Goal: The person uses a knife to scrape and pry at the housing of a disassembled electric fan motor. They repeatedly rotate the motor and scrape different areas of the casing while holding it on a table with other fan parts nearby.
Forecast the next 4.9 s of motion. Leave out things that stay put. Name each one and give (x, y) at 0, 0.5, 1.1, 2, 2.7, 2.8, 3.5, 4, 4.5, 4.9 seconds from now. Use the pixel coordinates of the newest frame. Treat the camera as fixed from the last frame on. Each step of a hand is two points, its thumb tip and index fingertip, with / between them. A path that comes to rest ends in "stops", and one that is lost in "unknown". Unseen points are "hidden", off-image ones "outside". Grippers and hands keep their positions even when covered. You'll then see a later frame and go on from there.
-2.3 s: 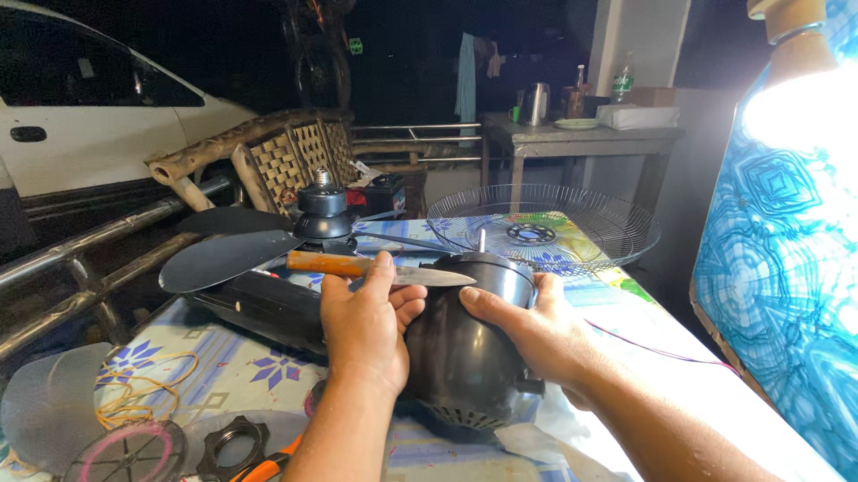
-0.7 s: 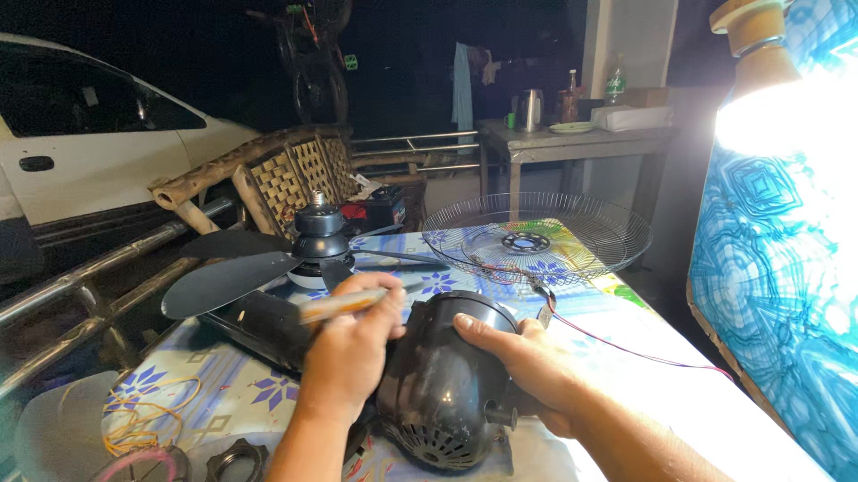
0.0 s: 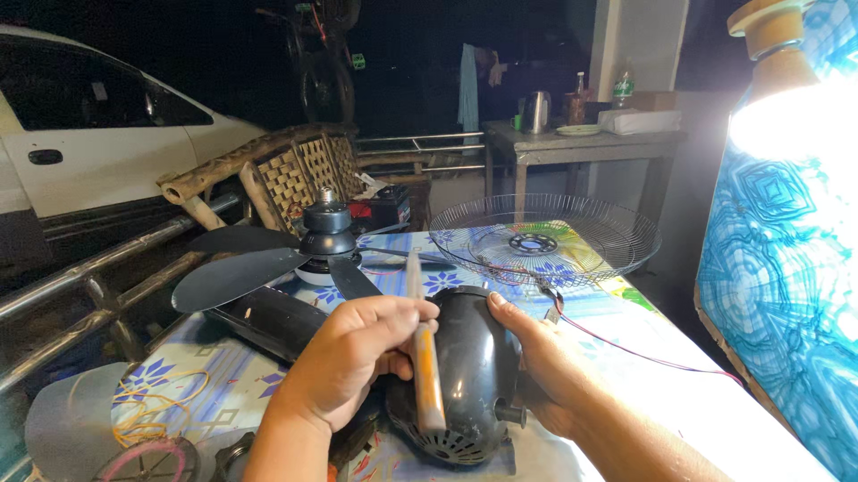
knife with orange wooden handle: (422, 341) (394, 341) (391, 311) (469, 342) (480, 354) (479, 354) (483, 352) (498, 359) (468, 353) (474, 350)
black fan motor with attached control column: (463, 375) (462, 364) (460, 363) (524, 327) (527, 328) (526, 329) (528, 329) (524, 320) (522, 327) (527, 327)
left hand: (409, 313)/(434, 321) (414, 321)/(411, 311) (404, 306)/(412, 294) (477, 327)/(474, 327) (482, 329)/(496, 352) (483, 329)/(496, 351) (489, 328)/(501, 349) (496, 329)/(511, 347) (474, 337)/(478, 360) (481, 334)/(487, 356)
right hand: (498, 295)/(474, 327) (495, 284)/(474, 313) (468, 303)/(483, 320) (529, 296)/(554, 245) (525, 294)/(558, 242) (524, 297)/(557, 242) (515, 312)/(562, 245) (515, 316)/(565, 239) (514, 327)/(563, 245) (518, 321)/(569, 249)

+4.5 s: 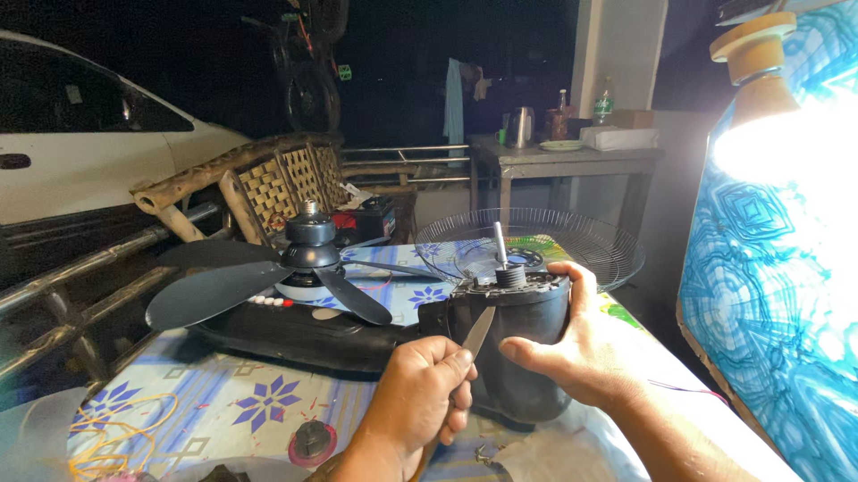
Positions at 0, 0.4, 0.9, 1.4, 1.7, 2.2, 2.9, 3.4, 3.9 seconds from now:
knife with orange wooden handle: (459, 372) (464, 369) (478, 368) (480, 377) (482, 372) (473, 375) (441, 377) (461, 366) (480, 375)
left hand: (465, 355)/(469, 380) (472, 353)/(478, 375) (486, 349)/(495, 371) (486, 352)/(497, 375) (488, 346)/(498, 370) (480, 346)/(486, 372) (457, 360)/(454, 386) (473, 344)/(482, 370) (482, 340)/(495, 366)
right hand: (506, 346)/(556, 262) (510, 340)/(561, 266) (512, 328)/(561, 272) (510, 331)/(563, 272) (510, 331)/(564, 270) (503, 339)/(560, 264) (504, 356)/(551, 269) (500, 330)/(557, 265) (498, 339)/(550, 271)

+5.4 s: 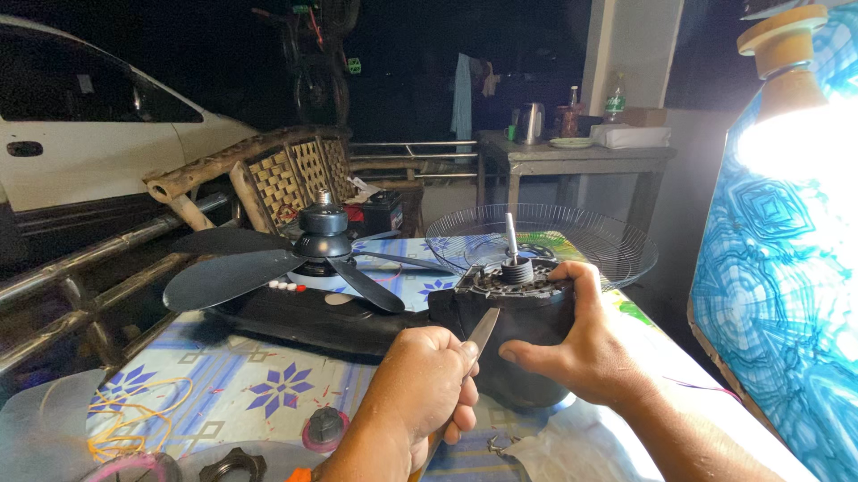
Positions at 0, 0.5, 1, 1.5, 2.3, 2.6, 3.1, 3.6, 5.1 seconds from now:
knife with orange wooden handle: (456, 375) (453, 376) (450, 379) (441, 387) (492, 362) (502, 362) stops
black fan motor with attached control column: (515, 335) (514, 331) (513, 329) (514, 327) (520, 325) (513, 322) (510, 321) (509, 321) (501, 313)
left hand: (468, 347)/(476, 373) (464, 346)/(468, 373) (461, 348)/(467, 375) (459, 354)/(458, 385) (501, 345)/(498, 372) (509, 346)/(500, 366) (509, 338)/(502, 360) (506, 338)/(500, 358) (503, 343)/(516, 371)
right hand: (507, 352)/(553, 269) (505, 352)/(546, 273) (509, 356)/(543, 274) (510, 350)/(554, 254) (508, 331)/(566, 236) (527, 347)/(567, 236) (515, 353)/(553, 238) (511, 350)/(548, 252) (501, 360)/(561, 238)

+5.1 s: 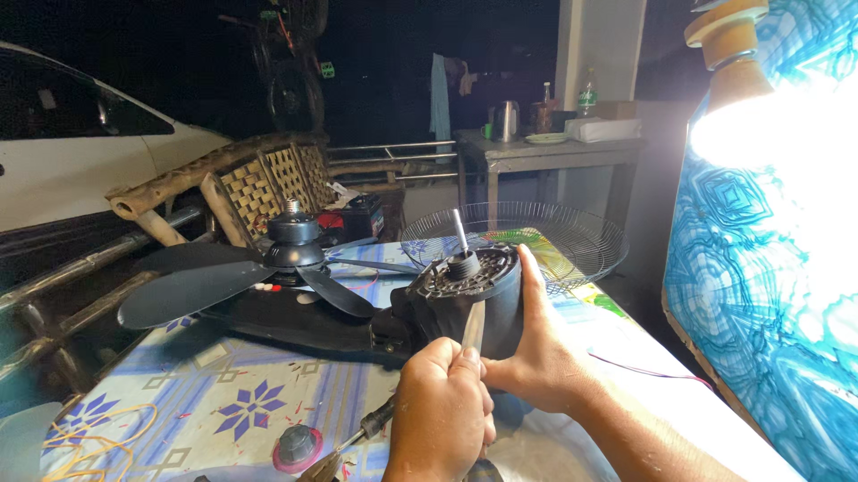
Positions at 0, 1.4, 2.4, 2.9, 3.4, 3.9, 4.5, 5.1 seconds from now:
knife with orange wooden handle: (469, 368) (503, 390) (400, 394) (395, 447) (390, 465) stops
black fan motor with attached control column: (469, 319) (464, 321) (467, 329) (471, 339) (476, 348) (487, 351) stops
left hand: (470, 349)/(485, 378) (499, 358)/(516, 385) (398, 363)/(397, 369) (399, 398)/(375, 393) (448, 383)/(414, 295) (440, 363)/(427, 329) (436, 349)/(432, 339) (432, 346)/(430, 327)
right hand: (470, 367)/(526, 238) (487, 365)/(518, 255) (487, 398)/(501, 268) (496, 391)/(503, 278) (515, 394)/(503, 287) (513, 367)/(515, 309) (509, 345)/(536, 347) (502, 350)/(531, 343)

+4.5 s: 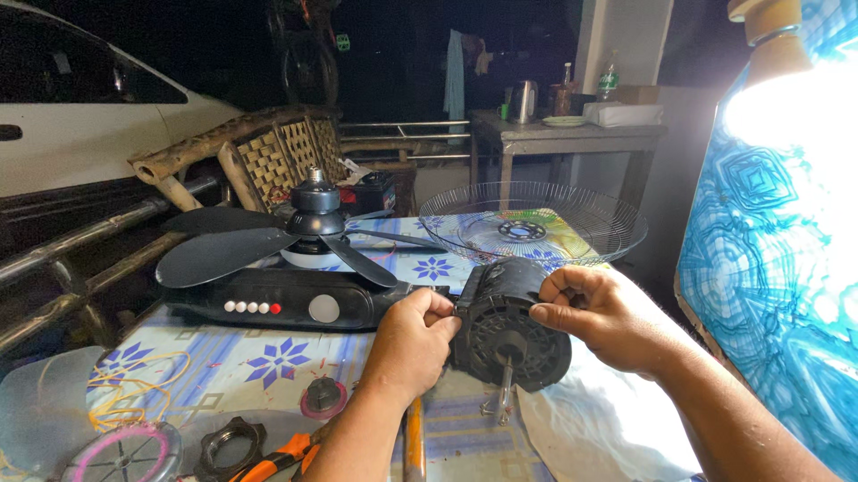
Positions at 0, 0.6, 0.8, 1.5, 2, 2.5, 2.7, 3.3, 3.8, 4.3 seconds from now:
knife with orange wooden handle: (414, 418) (414, 418) (414, 418) (440, 362) (377, 234) (419, 254) (424, 260) (424, 236) (425, 220) (406, 254)
left hand: (457, 319)/(452, 309) (454, 315)/(452, 297) (406, 374)/(427, 354) (444, 366)/(445, 348) (385, 218)/(389, 230) (429, 241)/(433, 254) (435, 248)/(436, 263) (439, 231)/(437, 245) (445, 223)/(439, 231) (420, 241)/(421, 257)
right hand: (530, 317)/(556, 320) (524, 321)/(550, 316) (552, 281)/(555, 301) (494, 350)/(506, 272) (506, 354)/(506, 274) (507, 354)/(503, 272) (507, 354)/(503, 271) (497, 353)/(501, 274) (495, 350)/(499, 271) (495, 354)/(511, 289)

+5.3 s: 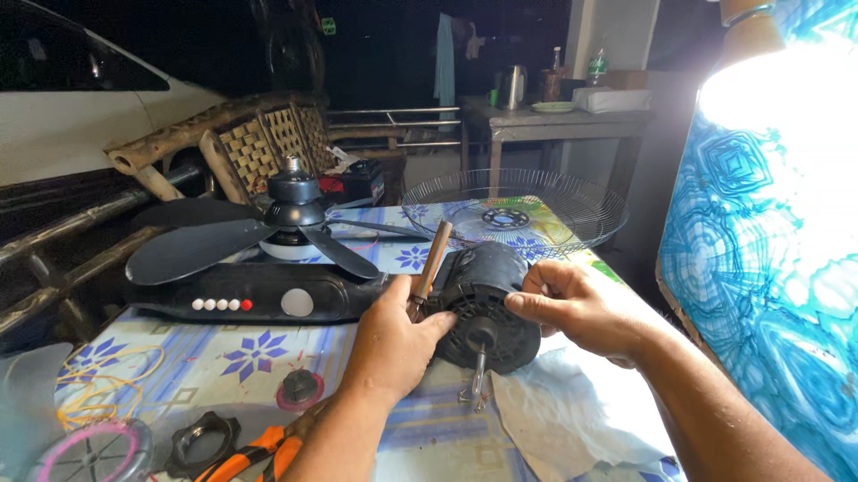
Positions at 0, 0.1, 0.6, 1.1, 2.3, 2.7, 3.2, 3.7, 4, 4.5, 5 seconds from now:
knife with orange wooden handle: (425, 284) (418, 280) (405, 290) (410, 289) (426, 276) (438, 264) (423, 268) (399, 284) (405, 285) (410, 298) (407, 289)
black fan motor with attached control column: (487, 308) (483, 312) (472, 308) (475, 308) (482, 309) (480, 306) (478, 306) (478, 309) (479, 306) (477, 300) (477, 291)
left hand: (451, 316)/(429, 295) (446, 314)/(424, 298) (437, 316)/(423, 301) (438, 310)/(429, 300) (444, 301)/(437, 289) (462, 297)/(451, 281) (450, 290)/(450, 285) (429, 292)/(423, 295) (428, 289)/(423, 298) (434, 305)/(423, 312) (432, 288)/(423, 302)
right hand: (500, 300)/(527, 314) (496, 314)/(543, 321) (487, 345)/(512, 293) (482, 342)/(518, 297) (499, 321)/(535, 314) (483, 307)/(497, 287) (485, 311)/(508, 296) (494, 297)/(524, 308) (490, 293)/(530, 305) (497, 261)/(525, 296) (506, 277)/(535, 302)

